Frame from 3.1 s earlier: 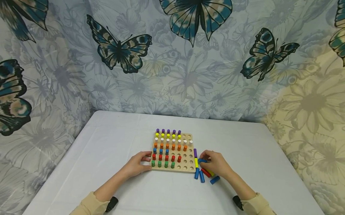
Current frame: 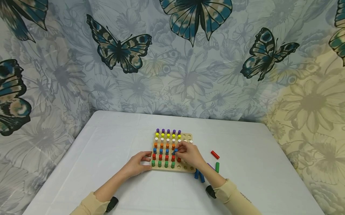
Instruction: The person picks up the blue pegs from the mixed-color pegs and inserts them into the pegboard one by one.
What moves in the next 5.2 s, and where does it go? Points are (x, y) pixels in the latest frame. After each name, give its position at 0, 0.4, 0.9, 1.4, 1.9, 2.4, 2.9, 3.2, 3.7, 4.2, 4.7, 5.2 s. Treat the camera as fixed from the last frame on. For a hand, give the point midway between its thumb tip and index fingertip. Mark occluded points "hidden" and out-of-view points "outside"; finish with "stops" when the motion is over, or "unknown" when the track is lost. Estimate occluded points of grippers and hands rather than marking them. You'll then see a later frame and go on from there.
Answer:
right hand: (180, 152) (179, 152) (179, 153) (185, 152) (193, 154) (202, 159) (207, 165) (210, 167) (213, 172) (214, 178) (215, 185) (217, 185)

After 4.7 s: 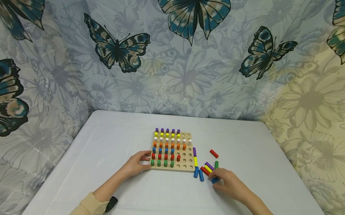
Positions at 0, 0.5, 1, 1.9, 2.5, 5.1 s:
blue peg: (215, 180) (216, 179) (214, 177) (205, 170) (201, 162) (178, 152)
right hand: (214, 184) (216, 183) (214, 181) (208, 172) (203, 164) (183, 151)

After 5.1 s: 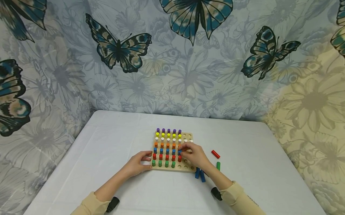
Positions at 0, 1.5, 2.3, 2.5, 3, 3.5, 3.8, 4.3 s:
right hand: (184, 152) (194, 157) (202, 165) (204, 168) (207, 173) (205, 174) stops

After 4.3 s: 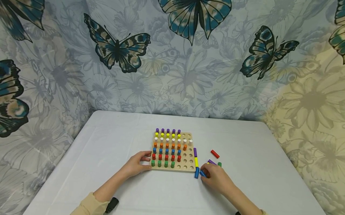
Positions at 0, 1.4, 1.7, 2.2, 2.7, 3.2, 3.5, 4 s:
blue peg: (203, 174) (203, 171) (202, 170) (201, 166) (198, 160) (193, 156) (191, 154) (187, 152)
right hand: (205, 176) (206, 173) (206, 171) (204, 168) (201, 162) (196, 157) (194, 155) (191, 153)

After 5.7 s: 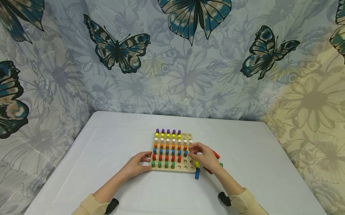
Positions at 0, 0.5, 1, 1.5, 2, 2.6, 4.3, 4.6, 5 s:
blue peg: (197, 173) (197, 173) (197, 173) (197, 173) (197, 173) (197, 174) (201, 170) (202, 167) (201, 161)
right hand: (193, 152) (198, 154) (202, 157) (203, 163) (202, 168) (201, 170) (205, 172) (205, 168) (205, 163)

